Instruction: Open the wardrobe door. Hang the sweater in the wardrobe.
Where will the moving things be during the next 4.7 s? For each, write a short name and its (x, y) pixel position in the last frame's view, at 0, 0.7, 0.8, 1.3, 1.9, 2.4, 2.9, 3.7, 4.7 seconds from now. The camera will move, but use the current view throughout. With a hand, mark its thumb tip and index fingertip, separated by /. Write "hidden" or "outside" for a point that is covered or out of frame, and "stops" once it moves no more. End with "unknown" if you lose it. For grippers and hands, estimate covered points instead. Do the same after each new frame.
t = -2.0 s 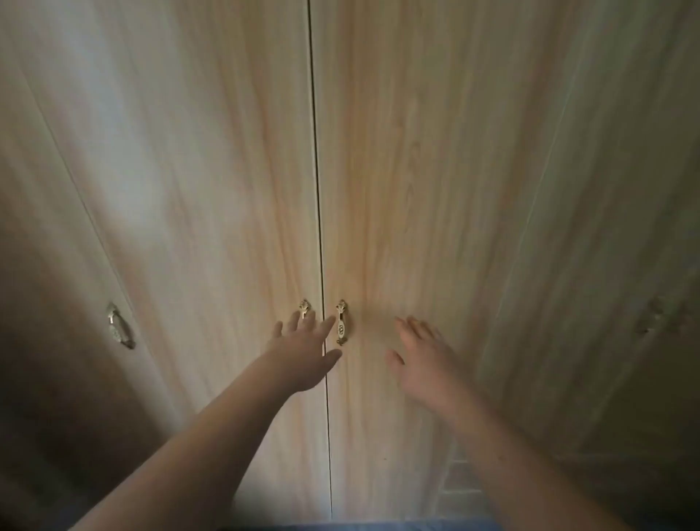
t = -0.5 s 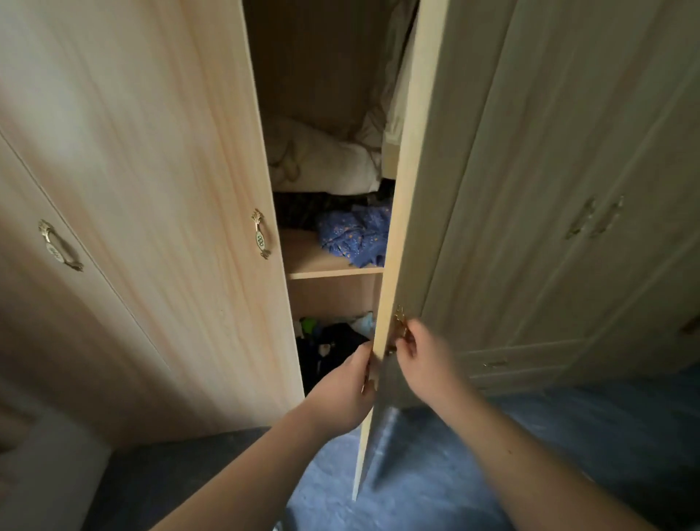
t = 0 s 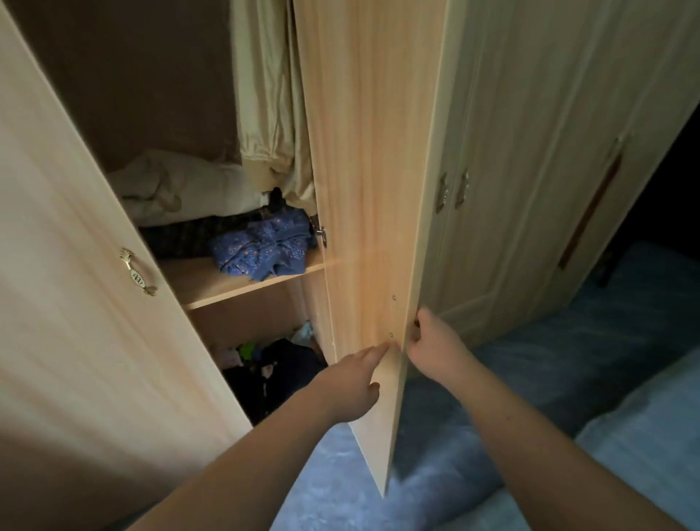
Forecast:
wooden wardrobe door: (87, 296) (87, 296) (87, 296) outside outside outside outside stops
left hand: (376, 382)/(388, 336) (185, 346)/(177, 308) (159, 332)/(148, 299) (143, 277)/(133, 264) outside outside outside unknown
right hand: (396, 337)/(401, 319) (245, 330)/(243, 293) (221, 317)/(220, 281) (175, 292)/(176, 259) (13, 470)/(5, 415) outside outside unknown

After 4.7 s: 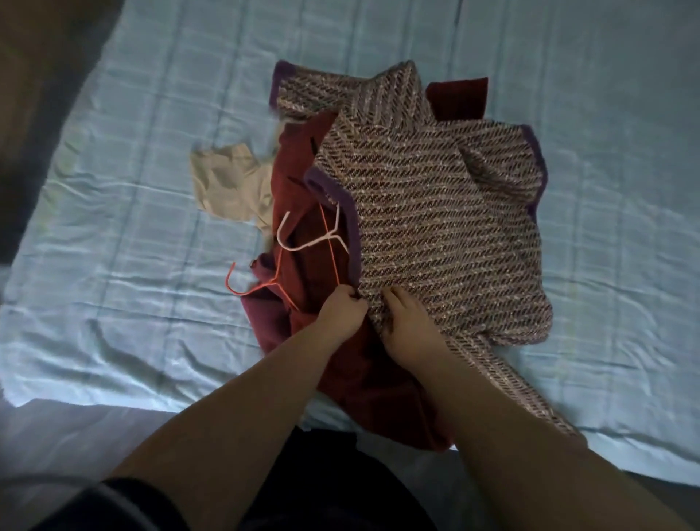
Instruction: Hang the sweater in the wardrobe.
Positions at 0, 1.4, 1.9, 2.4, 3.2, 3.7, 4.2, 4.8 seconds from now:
purple-trimmed tweed sweater on pink hanger: (437, 224) (500, 260) (425, 367) (589, 529) hidden hidden hidden hidden
left hand: (369, 302)/(363, 304) (369, 299)/(361, 279) (235, 358)/(239, 339) (262, 361)/(263, 288) unknown
right hand: (388, 323)/(388, 290) (438, 263)/(412, 230) (329, 198)/(324, 158) unknown

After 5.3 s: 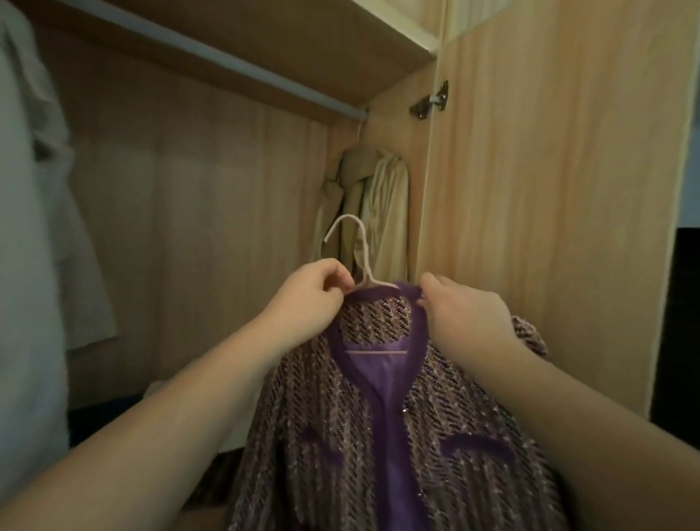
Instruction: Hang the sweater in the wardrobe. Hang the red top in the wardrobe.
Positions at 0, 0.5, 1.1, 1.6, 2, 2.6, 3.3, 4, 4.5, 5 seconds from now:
purple-trimmed tweed sweater on pink hanger: (394, 427) (376, 256) (335, 200) (337, 214) (336, 229) hidden hidden hidden hidden hidden
left hand: (333, 289)/(351, 287) (327, 205)/(332, 176) (323, 172)/(321, 149) (327, 184)/(327, 164) (340, 190)/(339, 169) (664, 456)/(676, 389) unknown
right hand: (418, 297)/(425, 297) (413, 177)/(419, 181) (368, 143)/(371, 143) (363, 151)/(366, 150) (367, 178)/(371, 160) outside unknown

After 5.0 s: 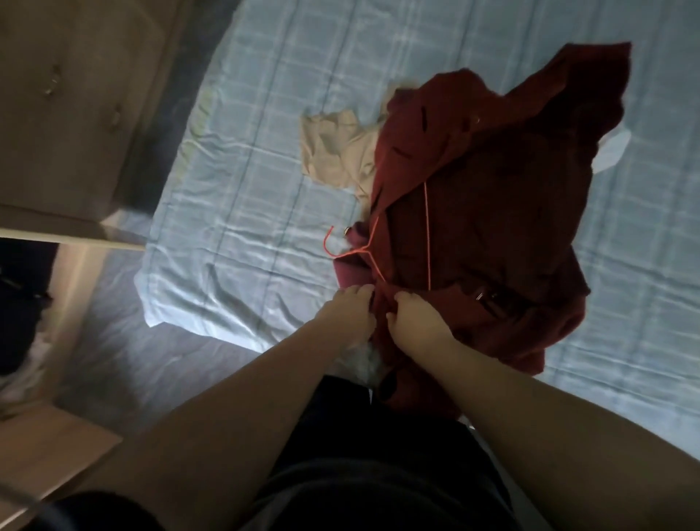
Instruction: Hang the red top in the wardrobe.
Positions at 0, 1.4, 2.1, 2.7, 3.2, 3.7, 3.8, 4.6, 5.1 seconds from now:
red top with black dashes on orange hanger: (481, 219) (519, 261) outside hidden hidden hidden hidden hidden hidden
left hand: (372, 316)/(368, 300) (527, 147)/(596, 11) unknown
right hand: (388, 314)/(396, 303) outside unknown

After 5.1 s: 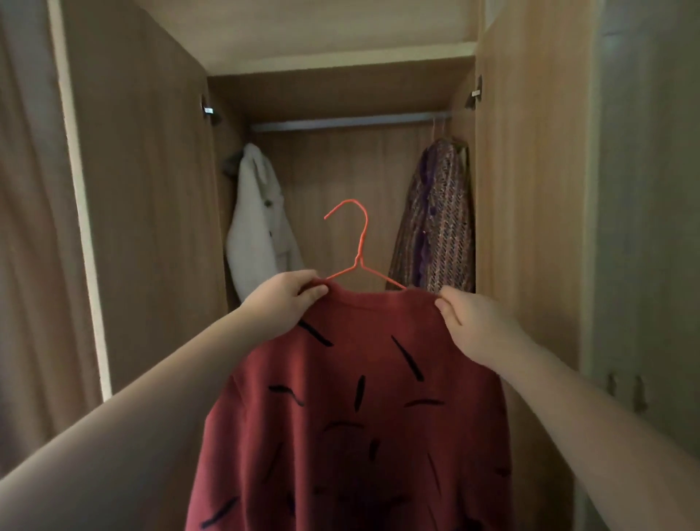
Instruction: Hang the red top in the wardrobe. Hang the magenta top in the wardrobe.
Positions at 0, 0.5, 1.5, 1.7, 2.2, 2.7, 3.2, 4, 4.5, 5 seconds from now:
red top with black dashes on orange hanger: (361, 411) (370, 336) (386, 220) (401, 199) (424, 188) (410, 219) (391, 242) hidden hidden hidden
left hand: (324, 288)/(318, 298) (335, 261)/(317, 265) (375, 195)/(376, 177) (390, 172)/(391, 154) (411, 173)/(415, 156) (395, 192)/(400, 174) (419, 308)/(426, 283) outside unknown
right hand: (435, 300)/(443, 316) (401, 260)/(406, 261) (397, 163)/(404, 163) (412, 141)/(419, 140) (421, 145)/(426, 142) (421, 176)/(423, 159) (453, 336)/(465, 311) unknown

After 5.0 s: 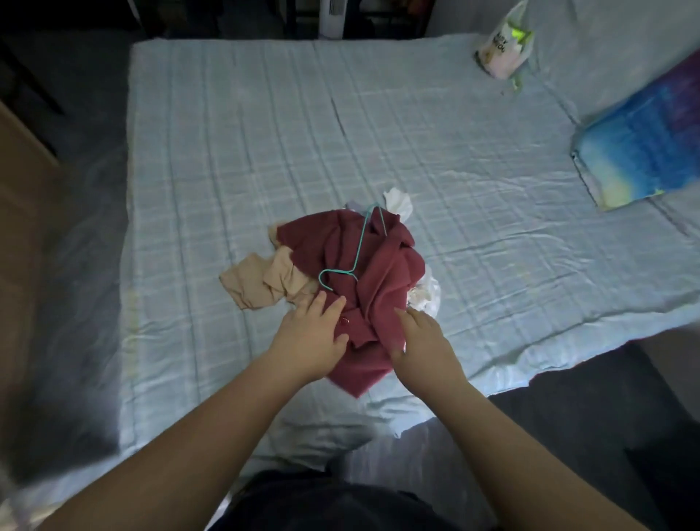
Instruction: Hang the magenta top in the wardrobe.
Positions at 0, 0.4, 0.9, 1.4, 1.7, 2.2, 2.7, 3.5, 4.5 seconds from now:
magenta top with teal hanger: (355, 285) (355, 285) (358, 270) (360, 269) (374, 266) (378, 288) (371, 284) (391, 281) (420, 315)
left hand: (346, 333)/(340, 294) (357, 303)/(345, 289) (365, 296)/(359, 304) (384, 286)/(378, 287) (387, 260)/(380, 258) (397, 277)/(388, 271) (384, 280)/(377, 276) (403, 343)/(391, 333) (466, 377)/(455, 367)
right hand: (397, 344)/(398, 313) (398, 306)/(394, 291) (386, 268)/(372, 259) (395, 277)/(378, 264) (406, 271)/(391, 248) (424, 289)/(413, 258) (410, 265)/(388, 243) (474, 285)/(463, 283) (518, 313)/(511, 316)

